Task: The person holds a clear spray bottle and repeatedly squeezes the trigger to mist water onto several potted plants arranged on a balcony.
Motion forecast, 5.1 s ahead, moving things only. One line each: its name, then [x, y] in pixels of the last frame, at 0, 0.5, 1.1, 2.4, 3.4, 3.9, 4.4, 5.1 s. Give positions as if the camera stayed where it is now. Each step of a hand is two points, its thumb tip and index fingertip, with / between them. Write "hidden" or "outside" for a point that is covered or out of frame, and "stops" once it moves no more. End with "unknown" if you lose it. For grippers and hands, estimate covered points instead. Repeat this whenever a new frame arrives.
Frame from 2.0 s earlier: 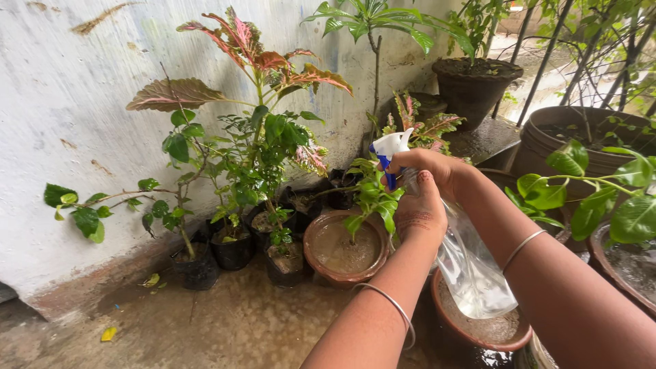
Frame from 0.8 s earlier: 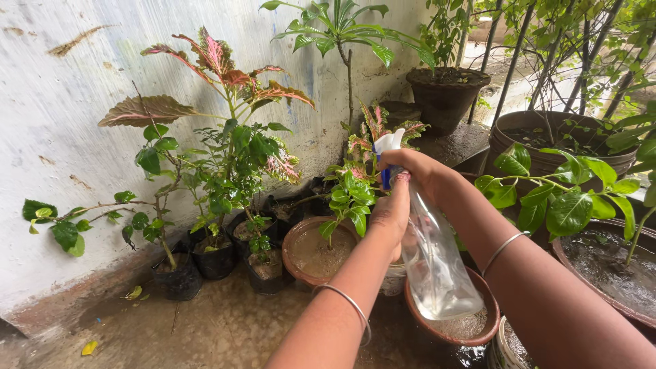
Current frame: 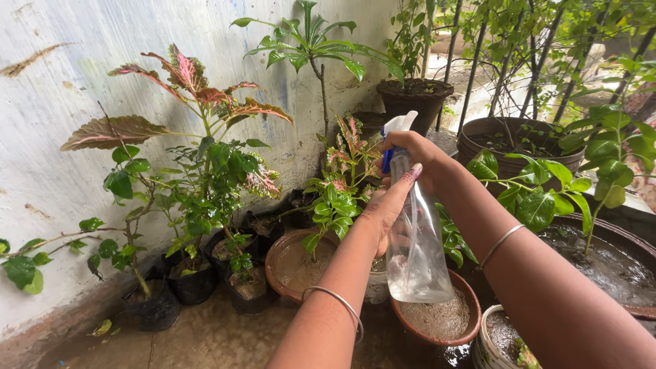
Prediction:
clear spray bottle with white and blue trigger: [412, 213] [377, 188] [359, 169] [346, 110] [389, 144] [445, 156] [469, 180] [464, 200]
left hand: [417, 168]/[416, 194] [379, 135]/[380, 144] [358, 114]/[356, 129] [328, 64]/[361, 84] [379, 97]/[396, 111] [441, 111]/[441, 124] [459, 136]/[454, 149] [453, 158]/[451, 180]
right hand: [385, 143]/[383, 149] [355, 104]/[350, 108] [338, 92]/[336, 98] [327, 21]/[328, 33] [376, 77]/[370, 88] [430, 89]/[422, 93] [444, 115]/[432, 123] [429, 142]/[419, 148]

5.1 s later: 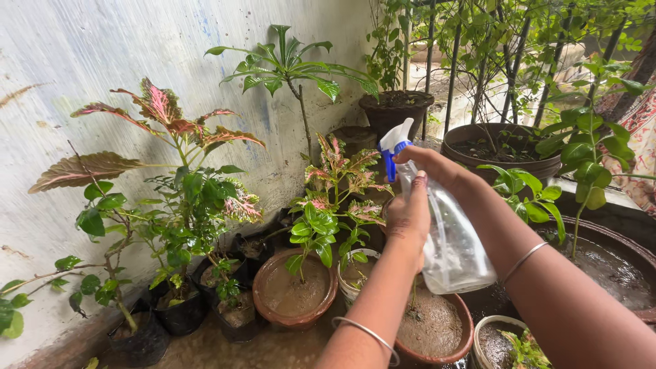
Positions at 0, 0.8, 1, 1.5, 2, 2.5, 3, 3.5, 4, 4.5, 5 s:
clear spray bottle with white and blue trigger: [440, 213] [357, 188] [353, 180] [330, 149] [304, 124] [268, 94] [261, 93] [281, 74] [302, 79] [329, 73] [363, 72]
left hand: [421, 175]/[424, 195] [353, 144]/[369, 176] [349, 137]/[366, 165] [308, 128]/[336, 139] [283, 86]/[311, 104] [239, 46]/[269, 64] [230, 47]/[262, 72] [253, 25]/[284, 52] [277, 27]/[302, 55] [310, 20]/[327, 44] [345, 23]/[346, 51]
right hand: [403, 156]/[394, 163] [346, 123]/[343, 138] [346, 117]/[344, 130] [321, 89]/[318, 96] [288, 60]/[291, 74] [245, 31]/[250, 49] [233, 30]/[239, 44] [254, 9]/[261, 28] [276, 15]/[281, 29] [303, 8]/[304, 20] [332, 2]/[329, 21]

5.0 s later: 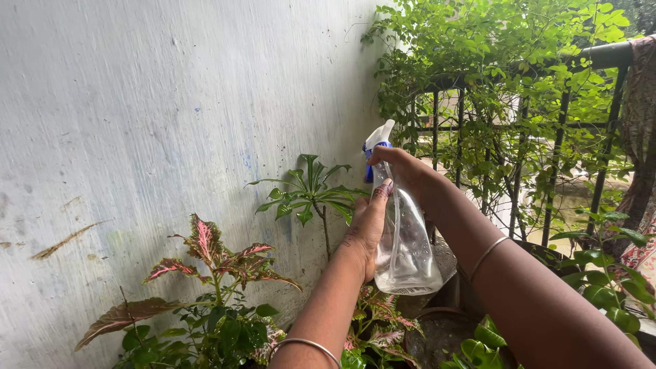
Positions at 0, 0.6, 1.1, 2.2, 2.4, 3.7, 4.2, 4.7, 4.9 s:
clear spray bottle with white and blue trigger: [400, 215] [426, 226] [448, 239] [488, 226] [496, 231] [524, 244] [547, 253] [564, 262] [552, 249]
left hand: [387, 183]/[382, 195] [417, 192]/[420, 203] [440, 208]/[434, 216] [492, 194]/[491, 209] [499, 203]/[496, 219] [538, 202]/[525, 219] [562, 217]/[549, 229] [592, 226]/[562, 235] [572, 214]/[553, 227]
right hand: [371, 159]/[365, 168] [396, 172]/[390, 181] [414, 184]/[410, 190] [463, 161]/[461, 166] [471, 168]/[473, 168] [506, 174]/[506, 177] [529, 176]/[528, 178] [549, 185]/[547, 190] [538, 173]/[535, 178]

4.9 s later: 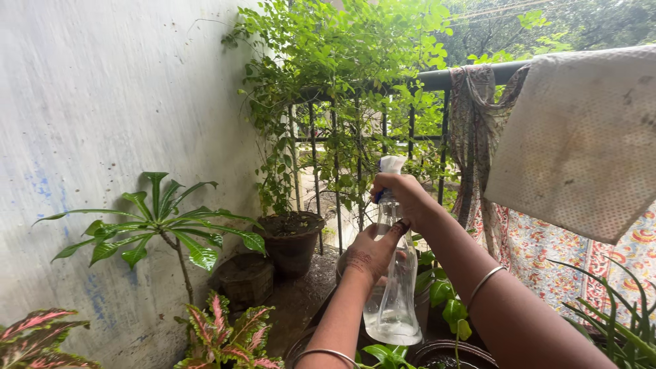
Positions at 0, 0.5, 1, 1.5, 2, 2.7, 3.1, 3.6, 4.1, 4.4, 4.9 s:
clear spray bottle with white and blue trigger: [394, 257] [345, 243] [362, 245] [401, 237] [418, 239] [446, 249] [445, 261] [456, 277] [467, 276] [473, 279] [461, 278]
left hand: [404, 224]/[394, 235] [355, 207]/[344, 214] [372, 211]/[367, 218] [416, 204]/[405, 215] [436, 208]/[421, 217] [465, 217]/[448, 227] [463, 227]/[447, 236] [472, 241]/[458, 249] [480, 240]/[467, 252] [487, 240]/[477, 254] [476, 241]/[453, 245]
right hand: [378, 185]/[377, 190] [333, 171]/[332, 176] [349, 174]/[347, 179] [387, 163]/[385, 169] [408, 164]/[403, 169] [434, 176]/[431, 175] [435, 188]/[431, 190] [439, 204]/[437, 207] [451, 204]/[449, 210] [452, 207]/[451, 212] [440, 204]/[439, 210]

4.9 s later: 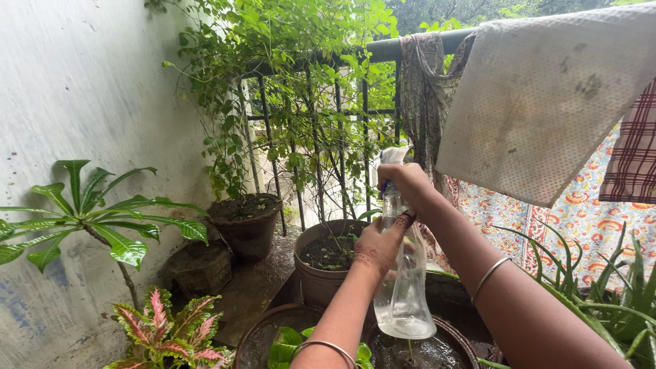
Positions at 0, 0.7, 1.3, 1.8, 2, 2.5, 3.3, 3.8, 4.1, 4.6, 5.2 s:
clear spray bottle with white and blue trigger: [401, 251] [344, 230] [337, 234] [335, 243] [335, 248] [346, 250] [364, 261] [389, 286] [411, 299] [408, 315] [395, 304]
left hand: [413, 213]/[395, 218] [352, 195]/[348, 205] [343, 195]/[337, 206] [340, 205]/[335, 214] [344, 208]/[329, 214] [353, 211]/[344, 217] [373, 224]/[360, 230] [400, 250]/[386, 250] [429, 259]/[406, 260] [420, 281]/[409, 279] [406, 264]/[401, 272]
right hand: [382, 177]/[382, 183] [322, 154]/[320, 161] [315, 155]/[314, 160] [314, 163]/[313, 168] [316, 167]/[315, 171] [328, 162]/[328, 167] [343, 170]/[343, 176] [370, 199]/[368, 202] [387, 208]/[384, 213] [382, 225]/[382, 231] [369, 221]/[371, 220]

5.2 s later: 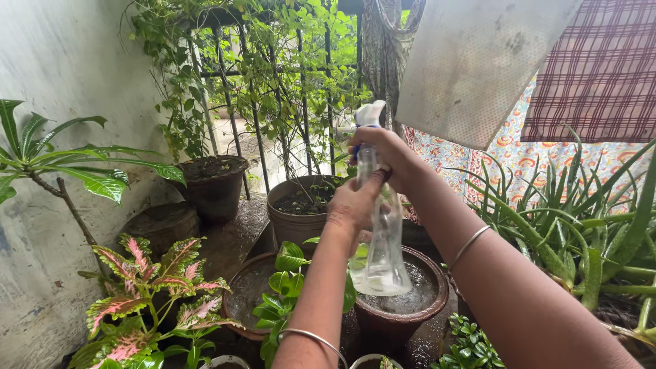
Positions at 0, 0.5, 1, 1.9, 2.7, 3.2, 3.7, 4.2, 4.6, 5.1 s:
clear spray bottle with white and blue trigger: [377, 208] [396, 221] [421, 234] [436, 242] [461, 262] [454, 264] [441, 258] [418, 251] [430, 239] [422, 242]
left hand: [386, 169]/[380, 185] [412, 185]/[397, 198] [438, 197]/[416, 209] [452, 206]/[423, 214] [472, 228]/[438, 236] [468, 229]/[439, 236] [462, 227]/[432, 235] [439, 222]/[416, 230] [449, 213]/[417, 212] [432, 207]/[418, 215]
right hand: [352, 139]/[353, 140] [380, 147]/[374, 151] [402, 156]/[393, 159] [412, 168]/[404, 172] [427, 198]/[422, 203] [425, 200]/[422, 206] [425, 188]/[417, 192] [403, 180]/[394, 183] [415, 165]/[410, 168] [404, 162]/[400, 168]

